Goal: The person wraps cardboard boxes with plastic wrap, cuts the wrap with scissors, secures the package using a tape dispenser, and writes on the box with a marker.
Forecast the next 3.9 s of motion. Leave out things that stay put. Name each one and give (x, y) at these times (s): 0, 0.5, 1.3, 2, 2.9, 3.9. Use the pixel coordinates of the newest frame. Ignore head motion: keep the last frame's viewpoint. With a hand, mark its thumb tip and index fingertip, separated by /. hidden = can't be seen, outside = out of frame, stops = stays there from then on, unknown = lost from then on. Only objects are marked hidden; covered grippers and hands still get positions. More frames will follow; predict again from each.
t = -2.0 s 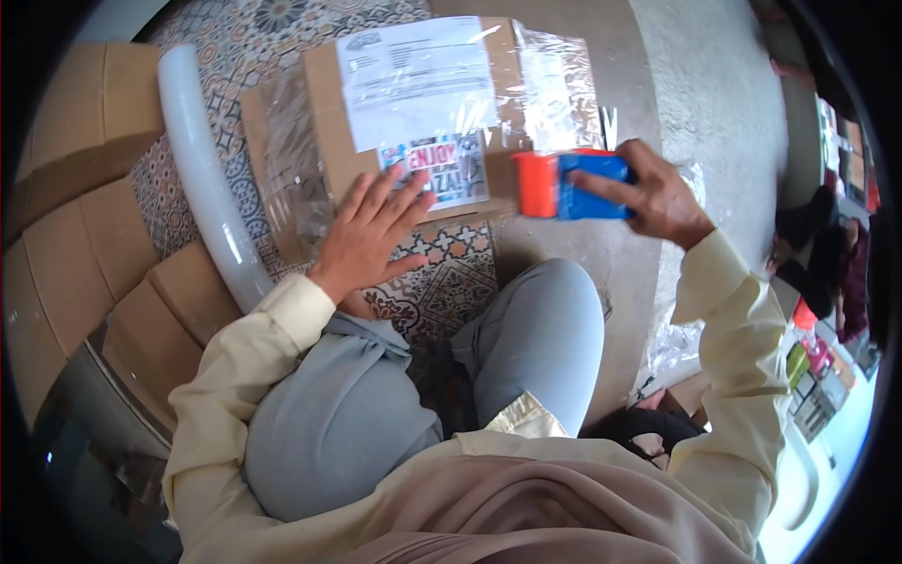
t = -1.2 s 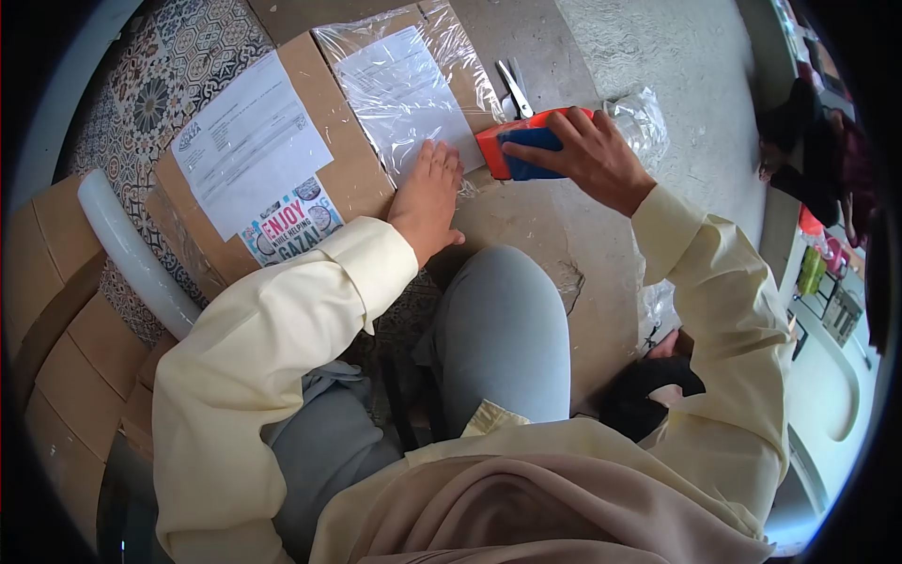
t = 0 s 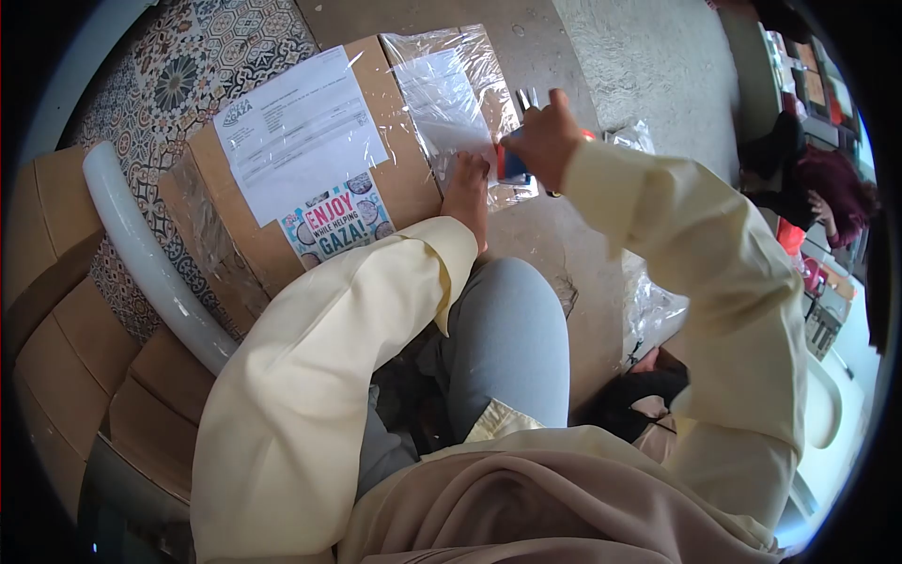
red and blue tape dispenser: (524, 158) (555, 173) (568, 58) (553, 77) stops
left hand: (477, 236)/(478, 169) (467, 165)/(487, 153) (495, 236)/(497, 174) (312, 237)/(294, 174) (273, 263)/(250, 193) outside/(420, 554)
right hand: (545, 165)/(514, 147) (514, 191)/(514, 170) (568, 97)/(567, 53) (424, 186)/(432, 116) (315, 198)/(310, 132) (262, 431)/(224, 393)

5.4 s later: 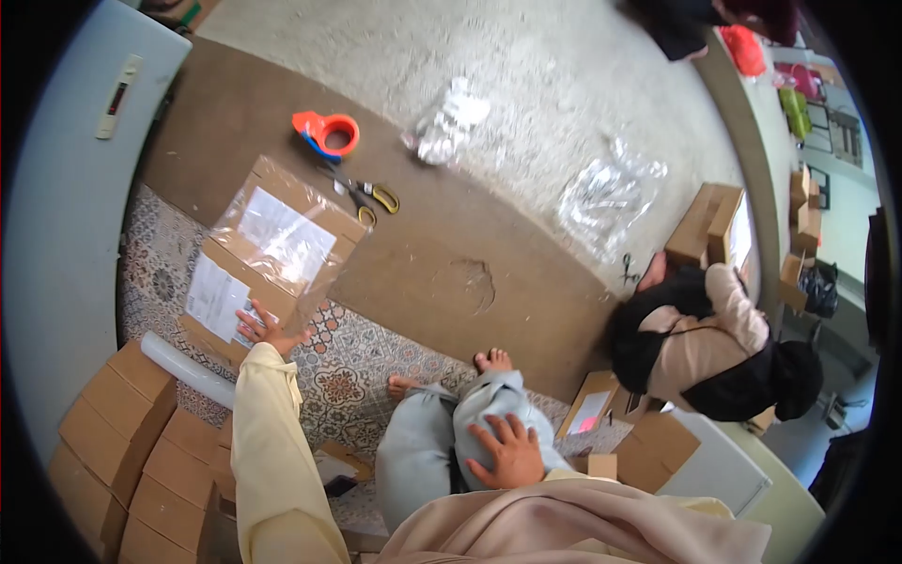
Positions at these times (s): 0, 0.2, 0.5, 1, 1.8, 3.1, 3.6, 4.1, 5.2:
white marker pen: hidden hidden hidden hidden (614, 420) (614, 420) (614, 420) (614, 420) (776, 397)
left hand: (302, 327)/(256, 300) (377, 376)/(345, 328) outside/(663, 529) unknown
right hand: (473, 460)/(476, 425) (525, 483)/(529, 450) (720, 398)/(711, 351) unknown

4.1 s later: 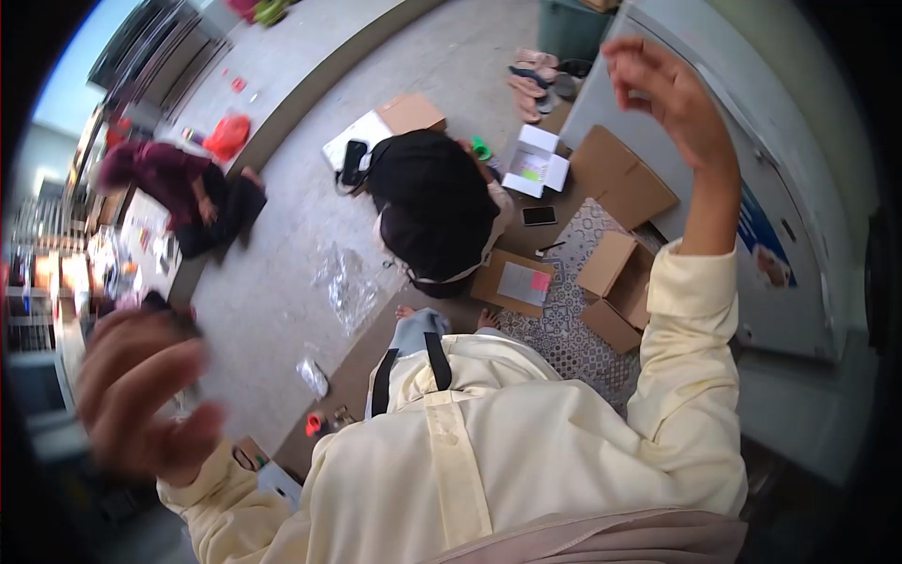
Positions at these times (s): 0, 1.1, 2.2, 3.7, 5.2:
white marker pen: (550, 248) (364, 255) (352, 555) (336, 499) (379, 478)
left hand: (183, 416)/(148, 332) (343, 482)/(329, 470) (376, 554)/(380, 552) (371, 490)/(376, 495) (383, 498)/(387, 496)
right hand: (628, 65)/(606, 59) (334, 246)/(358, 245) outside (318, 502)/(322, 507) (381, 482)/(380, 482)

